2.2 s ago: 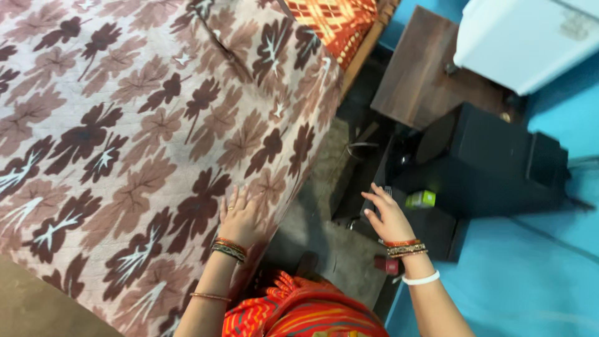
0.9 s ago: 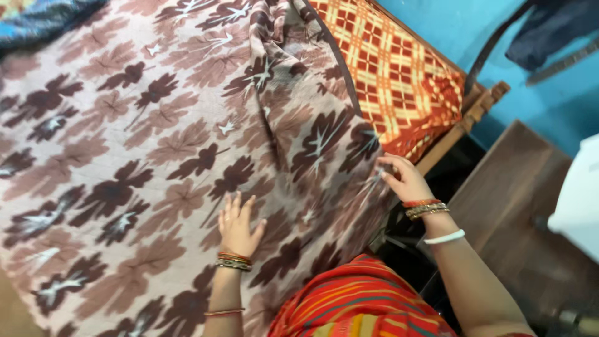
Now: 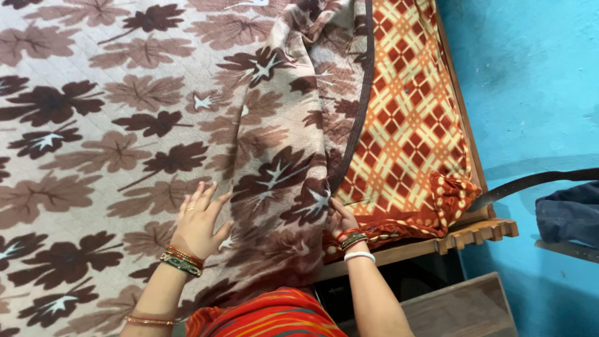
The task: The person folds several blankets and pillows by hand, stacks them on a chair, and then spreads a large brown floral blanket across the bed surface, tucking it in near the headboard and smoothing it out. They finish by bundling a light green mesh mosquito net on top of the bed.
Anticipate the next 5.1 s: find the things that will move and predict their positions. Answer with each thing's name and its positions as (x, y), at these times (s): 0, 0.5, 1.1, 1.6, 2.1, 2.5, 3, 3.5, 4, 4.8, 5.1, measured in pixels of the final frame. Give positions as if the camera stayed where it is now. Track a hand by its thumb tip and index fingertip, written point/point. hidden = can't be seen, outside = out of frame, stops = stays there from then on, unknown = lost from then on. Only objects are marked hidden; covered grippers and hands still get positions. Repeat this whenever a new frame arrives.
brown floral blanket: (168, 154) (162, 154) (154, 157) (200, 136) (319, 125) (312, 134) (280, 147) (238, 156) (238, 156) (238, 156) (325, 120)
left hand: (230, 223)/(228, 192) (230, 227)/(229, 197) (224, 230)/(221, 202) (241, 222)/(244, 193) (268, 223)/(276, 196) (280, 223)/(294, 199) (251, 237)/(262, 213) (231, 251)/(243, 227) (247, 250)/(263, 227) (319, 204)/(336, 176) (363, 175)/(381, 150)
right hand: (327, 206)/(322, 207) (313, 196)/(299, 201) (301, 196)/(293, 198) (355, 206)/(353, 202) (509, 240)/(525, 226) (381, 249)/(397, 266) (387, 268)/(399, 254) (290, 286)/(289, 261) (280, 286)/(276, 275) (432, 201)/(451, 192) (473, 213)/(492, 213)

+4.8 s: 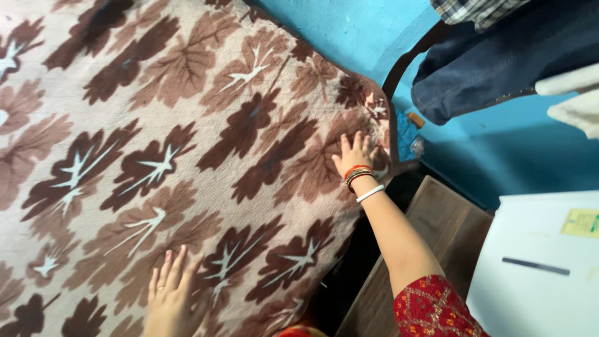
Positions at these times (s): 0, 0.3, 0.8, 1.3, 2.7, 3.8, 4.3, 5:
brown floral blanket: (173, 168) (188, 157) outside stops
left hand: (210, 290)/(200, 254) (229, 224)/(223, 188) (241, 193)/(234, 159) (191, 242)/(174, 211) outside outside outside outside
right hand: (334, 157)/(344, 133) (379, 130)/(394, 116) (298, 153)/(297, 123) (305, 148)/(317, 125) outside outside outside outside

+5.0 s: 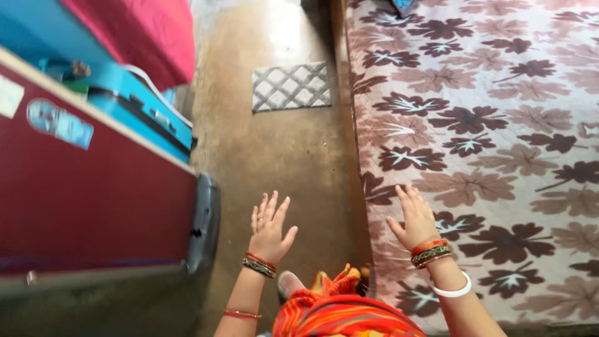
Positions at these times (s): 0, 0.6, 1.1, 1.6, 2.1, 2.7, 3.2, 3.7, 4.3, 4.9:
brown floral blanket: (482, 150) (482, 150) (482, 150) (482, 150) (482, 150) (482, 150) (471, 18) (457, 10) outside outside
left hand: (295, 227)/(286, 196) (287, 159)/(288, 130) (317, 47)/(318, 19) outside outside outside outside outside outside outside
right hand: (388, 218)/(399, 185) (383, 175)/(402, 147) (382, 57)/(397, 26) outside outside outside outside outside outside outside

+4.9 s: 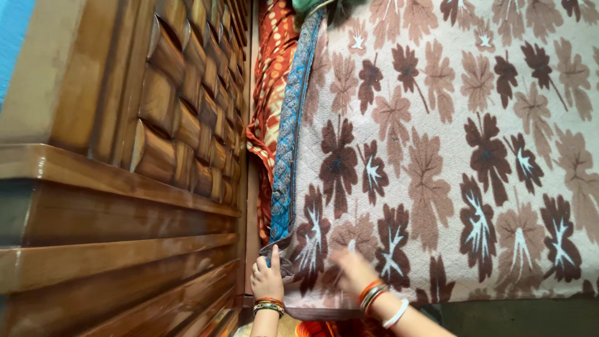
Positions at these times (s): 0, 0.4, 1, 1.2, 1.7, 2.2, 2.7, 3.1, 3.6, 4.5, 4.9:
brown floral blanket: (440, 159) (433, 161) (408, 170) (408, 168) (409, 169) (403, 183) (412, 185) (420, 174) (420, 174) (400, 101) (390, 106)
left hand: (270, 268)/(274, 245) (273, 294)/(271, 295) (284, 214)/(257, 208) (295, 205)/(269, 191) (267, 206)/(263, 185) (327, 258)/(330, 231) (285, 211)/(256, 208) (277, 221)/(256, 213) (323, 177)/(310, 154) (267, 100)/(280, 97) (266, 101)/(256, 102)
right hand: (346, 275)/(331, 255) (354, 271)/(366, 223) (353, 272)/(368, 223) (352, 270)/(369, 223) (352, 271)/(369, 224) (356, 271)/(368, 225) (362, 259)/(367, 219) (351, 269)/(367, 223) (350, 165)/(359, 141) (355, 151)/(357, 130) (357, 150)/(359, 129)

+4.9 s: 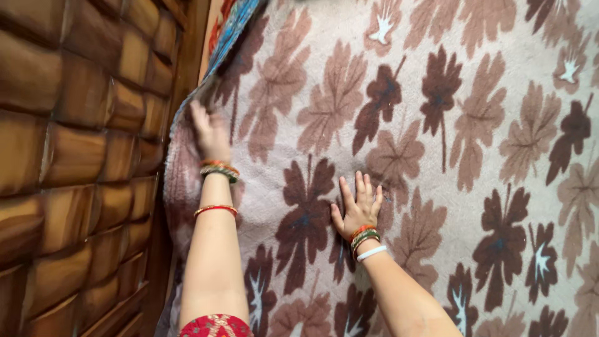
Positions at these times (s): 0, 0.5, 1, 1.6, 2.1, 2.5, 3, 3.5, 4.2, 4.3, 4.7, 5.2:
brown floral blanket: (393, 168) (414, 145) stops
left hand: (215, 113)/(204, 102) (266, 194)/(248, 163) (260, 176)/(242, 150) (266, 155)/(242, 125) (276, 123)/(254, 92) (273, 104)/(253, 74) (266, 112)/(254, 86) (302, 42)/(293, 12) outside outside outside outside
right hand: (333, 204)/(343, 177) (334, 202)/(344, 175) (334, 202)/(344, 176) (334, 201)/(345, 175) (336, 198)/(345, 171) (356, 121)/(362, 114) outside outside outside outside outside outside

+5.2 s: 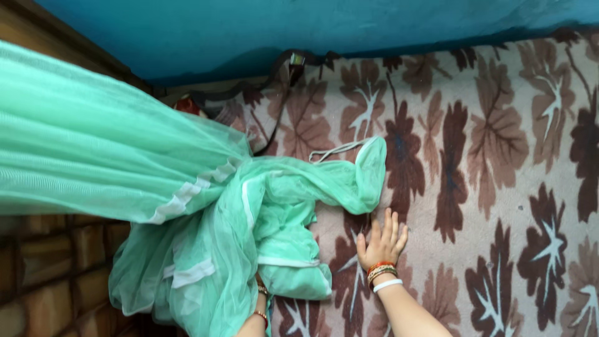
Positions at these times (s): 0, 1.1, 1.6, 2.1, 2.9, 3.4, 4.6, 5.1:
brown floral blanket: (440, 197) (440, 197) (440, 197) (440, 197) (325, 304) (289, 316) (256, 262) (272, 253)
light green mesh mosquito net: (225, 215) (253, 208) (309, 233) (534, 108) (454, 142) (466, 137) stops
left hand: (287, 264)/(284, 247) (303, 315)/(302, 304) outside outside outside outside (225, 249)/(199, 234) (234, 248)/(216, 242)
right hand: (361, 234)/(375, 218) (368, 283)/(370, 250) outside/(366, 305) outside (370, 297)/(364, 298) (331, 244)/(343, 211) (219, 158)/(251, 127) (307, 191)/(309, 188)

